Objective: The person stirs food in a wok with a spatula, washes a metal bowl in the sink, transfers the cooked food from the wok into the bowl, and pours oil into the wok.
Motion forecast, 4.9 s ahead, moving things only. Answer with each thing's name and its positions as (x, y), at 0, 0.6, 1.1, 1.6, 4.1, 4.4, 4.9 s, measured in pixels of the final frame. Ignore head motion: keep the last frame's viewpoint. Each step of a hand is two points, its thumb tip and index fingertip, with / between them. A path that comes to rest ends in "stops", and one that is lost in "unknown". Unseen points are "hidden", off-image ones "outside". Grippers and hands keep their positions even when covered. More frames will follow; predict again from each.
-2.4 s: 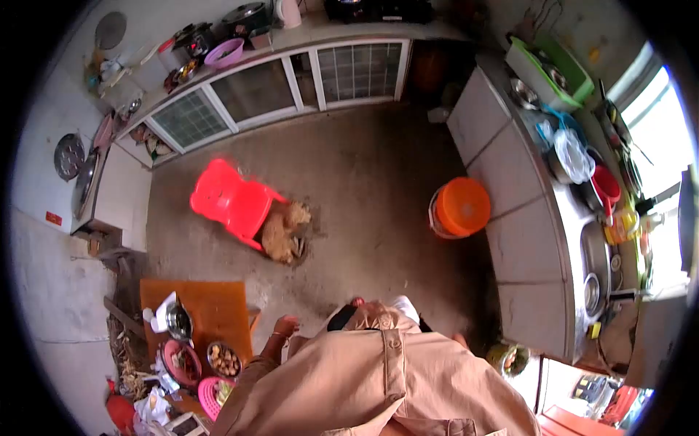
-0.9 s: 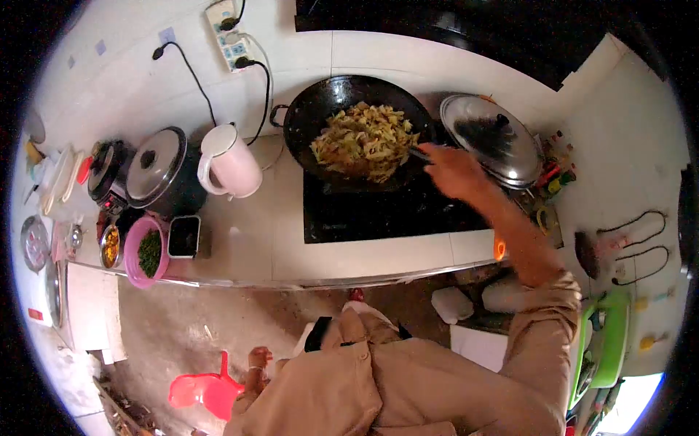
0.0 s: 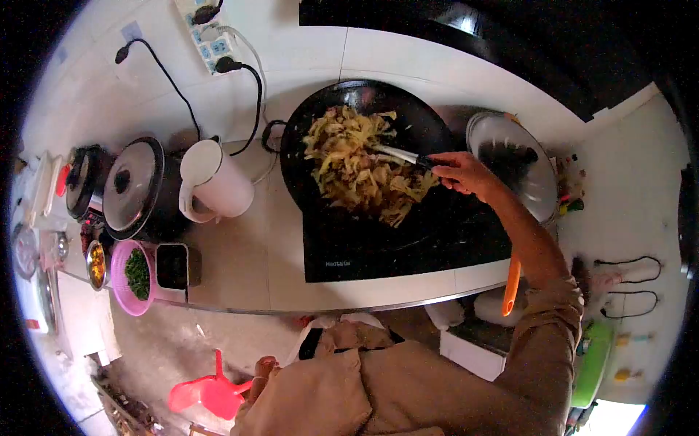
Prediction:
metal spatula with black handle: (402, 155) (470, 149) (406, 183) (408, 193) (473, 181) (419, 207) (409, 178)
stir-fried vegetables and meat: (363, 163) (361, 173) (345, 166) (343, 175) (347, 179) (345, 172) (353, 163)
left hand: (275, 357)/(275, 355) (268, 339)/(268, 337) (265, 349)/(266, 347) (263, 340)/(263, 338) (266, 330)/(265, 327) (263, 343)/(262, 342) (253, 340)/(258, 342)
right hand: (439, 173)/(431, 163) (510, 164)/(505, 145) (439, 196)/(433, 197) (460, 230)/(453, 201) (510, 199)/(510, 195) (461, 210)/(458, 216) (433, 208)/(437, 183)

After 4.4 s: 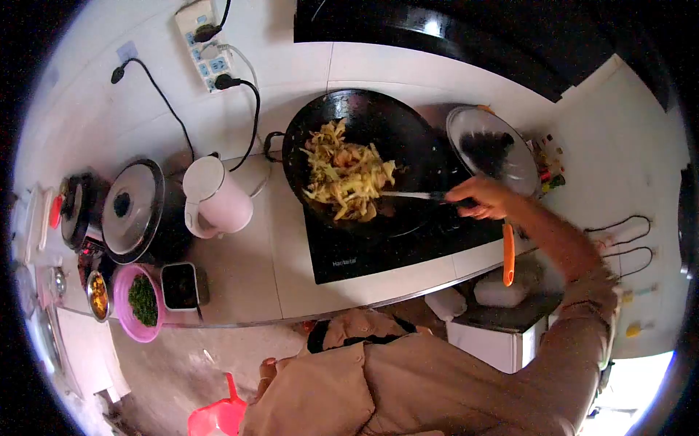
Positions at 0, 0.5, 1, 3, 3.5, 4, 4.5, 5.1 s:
metal spatula with black handle: (415, 195) (404, 170) (420, 224) (434, 184) (399, 156) (452, 163) (389, 166) (427, 174)
stir-fried vegetables and meat: (345, 172) (353, 162) (353, 185) (364, 164) (356, 157) (361, 176) (344, 161) (353, 177)
left hand: (276, 356)/(275, 355) (266, 354)/(271, 356) (273, 343)/(271, 338) unknown
right hand: (453, 191)/(451, 198) (428, 193)/(429, 171) (495, 253)/(476, 224) (479, 204)/(471, 183) (428, 172)/(431, 178) (489, 180)/(487, 162) (418, 182)/(419, 188) (471, 200)/(465, 175)

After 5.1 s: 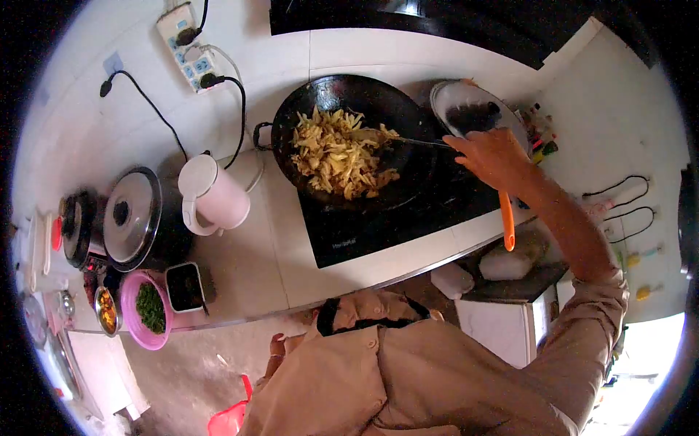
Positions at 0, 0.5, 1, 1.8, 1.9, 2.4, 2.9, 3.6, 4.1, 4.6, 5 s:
metal spatula with black handle: (413, 142) (392, 160) (374, 144) (415, 152) (426, 123) (372, 153) (423, 180) (436, 168) (410, 205) hidden hidden
stir-fried vegetables and meat: (341, 153) (335, 153) (337, 151) (358, 146) (358, 148) (361, 151) (380, 147) (356, 150) (388, 169) stops
left hand: (286, 333)/(283, 330) (291, 354)/(286, 350) (283, 348)/(284, 347) (287, 347)/(280, 345) (288, 350)/(282, 348) (291, 348)/(287, 348) (288, 337)/(284, 338) (272, 326)/(269, 328) (294, 304)/(288, 305) (367, 313)/(358, 309) (395, 335)/(386, 329)
right hand: (460, 163)/(451, 139) (431, 155)/(433, 162) (423, 170)/(411, 145) (456, 178)/(449, 155) (464, 152)/(460, 133) (418, 164)/(404, 145) (474, 199)/(464, 183) (472, 206)/(470, 186) (411, 237)/(415, 226) (445, 392)/(437, 395) outside

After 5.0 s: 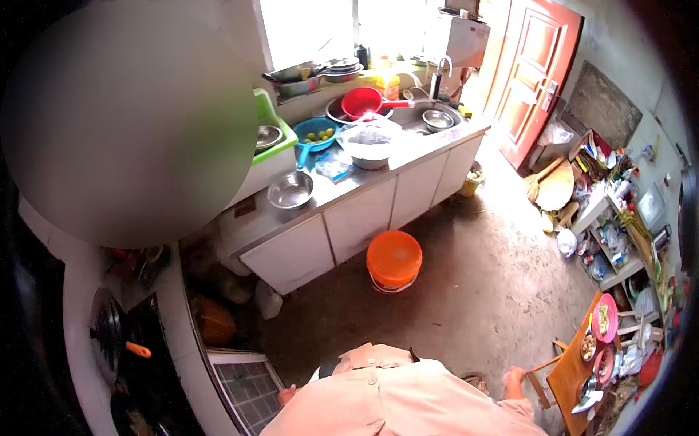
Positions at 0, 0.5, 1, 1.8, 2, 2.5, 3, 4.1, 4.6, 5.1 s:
left hand: (300, 382)/(297, 390) (318, 347)/(316, 352) (346, 310)/(343, 314) (399, 274)/(397, 275) (415, 246)/(412, 246) (410, 269)/(409, 268) (447, 274)/(445, 275) (506, 246)/(508, 249) (516, 243)/(515, 246) (516, 250)/(517, 255)
right hand: (510, 365)/(510, 365) (478, 363)/(477, 362) (485, 300)/(483, 299) (516, 253)/(514, 253) (514, 215)/(512, 216) (461, 153)/(459, 154) (419, 144)/(412, 143) unknown

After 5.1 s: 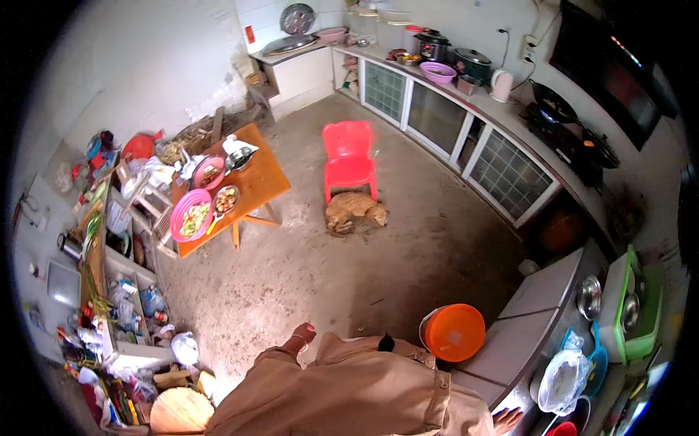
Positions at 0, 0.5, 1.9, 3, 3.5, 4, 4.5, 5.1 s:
clear plastic bag: (565, 378) (565, 378) (565, 378) (565, 378) (565, 379) (587, 363) (622, 367) outside
deep stainless steel bowl: (555, 381) (555, 381) (555, 381) (555, 381) (555, 381) (555, 381) (544, 394) outside
left hand: (316, 333)/(313, 330) (316, 328)/(313, 324) (340, 306)/(340, 300) (488, 336)/(489, 330) (569, 371)/(570, 365) (602, 366)/(608, 365) (636, 371)/(642, 368) outside

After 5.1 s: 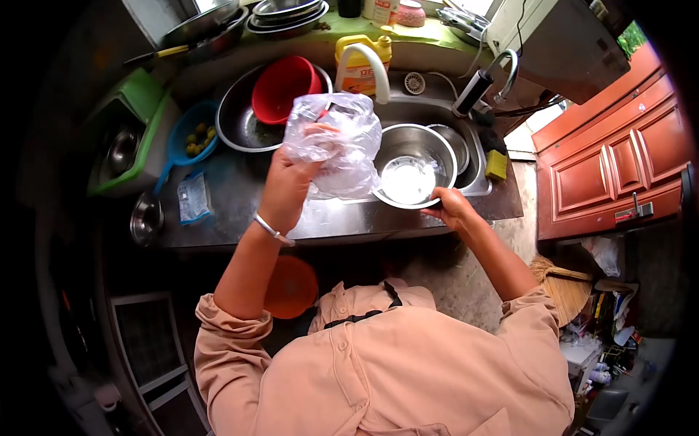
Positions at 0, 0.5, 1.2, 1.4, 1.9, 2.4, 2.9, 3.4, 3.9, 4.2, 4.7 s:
clear plastic bag: (335, 142) (369, 139) (361, 157) (364, 142) stops
deep stainless steel bowl: (411, 166) (453, 134) (453, 145) (451, 145) (437, 141) (447, 116) (463, 110) (480, 133) (459, 113) (463, 120) (453, 116)
left hand: (329, 151)/(331, 132) (386, 136)/(386, 127) (391, 154)/(362, 142) (404, 161)/(381, 156) (418, 171)/(413, 162) (435, 147)/(438, 149) (456, 142)/(457, 143) (458, 124)/(465, 121) (447, 137)/(446, 137) (437, 132)/(434, 122) (438, 145)/(438, 143)
right hand: (432, 194)/(425, 192) (471, 153)/(482, 129) (468, 174)/(464, 172) (464, 175)/(461, 175) (456, 142)/(455, 141) (492, 117)/(491, 102) (498, 135)/(497, 129) (487, 160)/(491, 130) (468, 141)/(468, 137) (479, 135)/(481, 135) (467, 144)/(466, 140)

